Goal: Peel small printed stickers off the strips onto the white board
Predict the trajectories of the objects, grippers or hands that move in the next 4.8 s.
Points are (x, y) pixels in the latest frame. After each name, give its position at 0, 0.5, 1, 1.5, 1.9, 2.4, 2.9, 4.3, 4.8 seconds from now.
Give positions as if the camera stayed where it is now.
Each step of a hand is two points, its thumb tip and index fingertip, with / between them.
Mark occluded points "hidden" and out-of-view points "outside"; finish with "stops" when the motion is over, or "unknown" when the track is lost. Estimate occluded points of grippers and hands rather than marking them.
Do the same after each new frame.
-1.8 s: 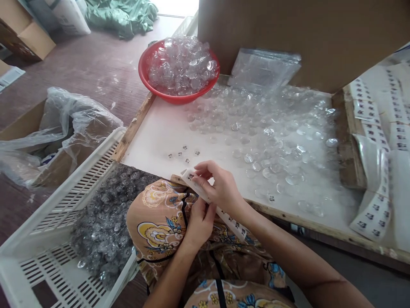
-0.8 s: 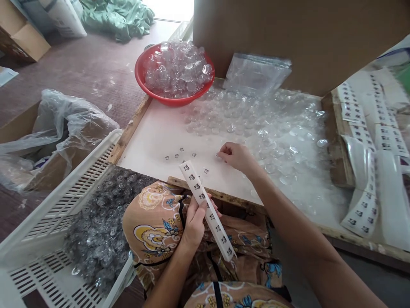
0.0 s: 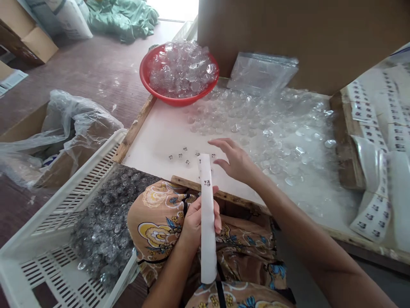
white strip of printed stickers: (208, 217) (207, 231) (208, 203) (207, 204) (209, 203) (208, 205) (207, 203) (206, 205) (201, 210)
left hand: (211, 206)/(217, 192) (210, 204)/(211, 185) (207, 198)/(194, 183) (207, 196)/(194, 183) (209, 195)/(196, 182) (209, 196)/(197, 183) (207, 196)/(196, 183) (206, 198)/(196, 184) (202, 196)/(203, 196)
right hand: (217, 158)/(207, 147) (221, 178)/(206, 179) (203, 184)/(207, 185) (238, 140)/(244, 143) (232, 154)/(233, 151) (228, 154)/(232, 150) (217, 161)/(221, 161) (218, 169)/(226, 172) (222, 181)/(219, 180)

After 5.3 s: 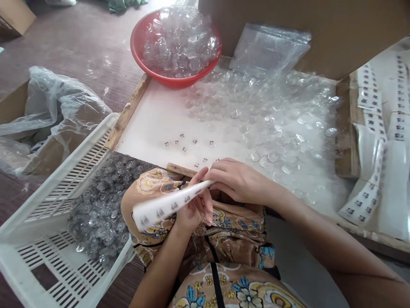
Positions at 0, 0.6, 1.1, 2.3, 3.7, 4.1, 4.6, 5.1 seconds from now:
white strip of printed stickers: (174, 202) (167, 190) (165, 191) (169, 192) (170, 194) (171, 194) (167, 197) (166, 198)
clear disc with panda sticker: (167, 144) (167, 144) (167, 144) (167, 144) (167, 144) (167, 144) (156, 146) (150, 149)
clear disc with panda sticker: (182, 135) (182, 135) (182, 135) (182, 135) (182, 135) (182, 135) (164, 139) hidden
left hand: (198, 187)/(209, 173) (183, 181)/(188, 172) (186, 180)/(189, 173) (188, 181)/(191, 173) (192, 184)/(196, 176) (193, 185)/(197, 177) (188, 186)/(191, 179) (188, 187)/(191, 180)
right hand: (211, 182)/(208, 185) (216, 179)/(214, 173) (217, 170)/(216, 171) (212, 164)/(209, 163) (201, 148)/(199, 148) (213, 162)/(215, 137) (172, 157)/(169, 137) (185, 137)/(178, 127)

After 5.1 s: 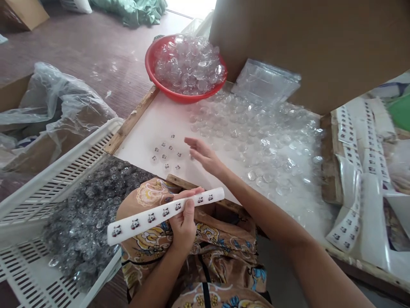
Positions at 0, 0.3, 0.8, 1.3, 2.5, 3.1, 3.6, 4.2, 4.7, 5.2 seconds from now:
white strip of printed stickers: (167, 211) (169, 211) (169, 209) (172, 209) (173, 208) (172, 207) (173, 207) (175, 206) (171, 204) (172, 204)
left hand: (189, 201)/(193, 194) (191, 201)/(194, 194) (193, 201)/(196, 193) (196, 201)/(199, 193) (196, 200)/(200, 192) (197, 200)/(200, 193) (197, 200)/(200, 192) (197, 200)/(200, 193) (194, 196)/(197, 189) (196, 196)/(199, 188)
right hand: (189, 151)/(183, 140) (204, 158)/(197, 151) (212, 160)/(205, 157) (215, 154)/(214, 151) (222, 162)/(218, 161) (216, 150)/(210, 147) (211, 146)/(212, 149) (208, 139)/(206, 139) (216, 176)/(212, 171) (216, 194)/(212, 195)

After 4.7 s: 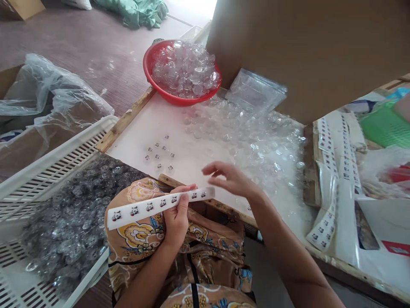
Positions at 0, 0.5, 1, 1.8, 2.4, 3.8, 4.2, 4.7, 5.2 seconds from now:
white strip of printed stickers: (163, 203) (164, 202) (162, 202) (177, 201) (173, 197) (176, 196) (178, 194) stops
clear disc with panda sticker: hidden hidden hidden (211, 184) (196, 183) stops
left hand: (186, 196)/(188, 189) (187, 195)/(191, 188) (186, 195)/(190, 188) (197, 203)/(202, 199) (193, 197)/(195, 184) (192, 197)/(191, 182) (186, 197)/(190, 182) stops
right hand: (207, 176)/(204, 172) (206, 194)/(203, 195) (215, 185)/(215, 188) (212, 183)/(213, 184) (202, 196)/(202, 198) (197, 177)/(194, 172) (196, 198)/(196, 201) (217, 157)/(221, 159) (213, 164)/(214, 162)

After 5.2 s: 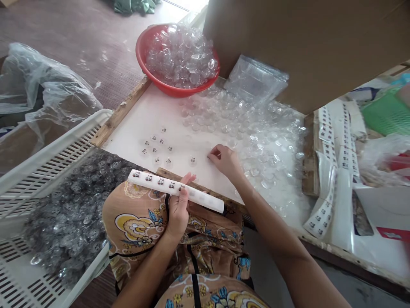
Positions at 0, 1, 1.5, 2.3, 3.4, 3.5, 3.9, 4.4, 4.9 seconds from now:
white strip of printed stickers: (176, 188) (189, 187) (193, 189) stops
left hand: (183, 189)/(189, 175) (184, 187)/(187, 180) (184, 187)/(186, 180) (185, 188)/(188, 180) (197, 191)/(192, 185) stops
right hand: (211, 156)/(212, 155) (200, 193)/(199, 190) (211, 140)/(214, 144) (210, 153)/(211, 145) (196, 144)/(198, 146) (196, 145)/(198, 147) (197, 147)/(196, 147) (185, 172)/(183, 168) (187, 148)/(188, 151)

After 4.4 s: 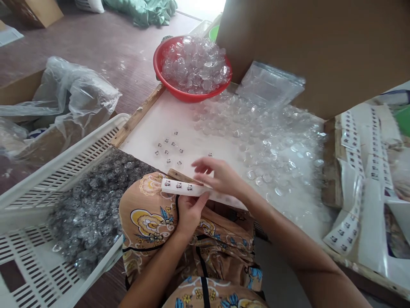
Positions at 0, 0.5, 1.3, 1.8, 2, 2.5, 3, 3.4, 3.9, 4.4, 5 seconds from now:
white strip of printed stickers: (204, 192) (203, 191) (202, 193) (202, 192) (201, 193) (196, 193) (202, 194) stops
right hand: (195, 174)/(193, 169) (198, 150)/(198, 153) (198, 142)/(196, 142) (206, 174)/(206, 144) (201, 184)/(198, 154) (133, 156)/(129, 141) (161, 134)/(153, 129) (174, 120)/(169, 121) (204, 137)/(198, 134) (209, 150)/(206, 146) (212, 155)/(212, 152)

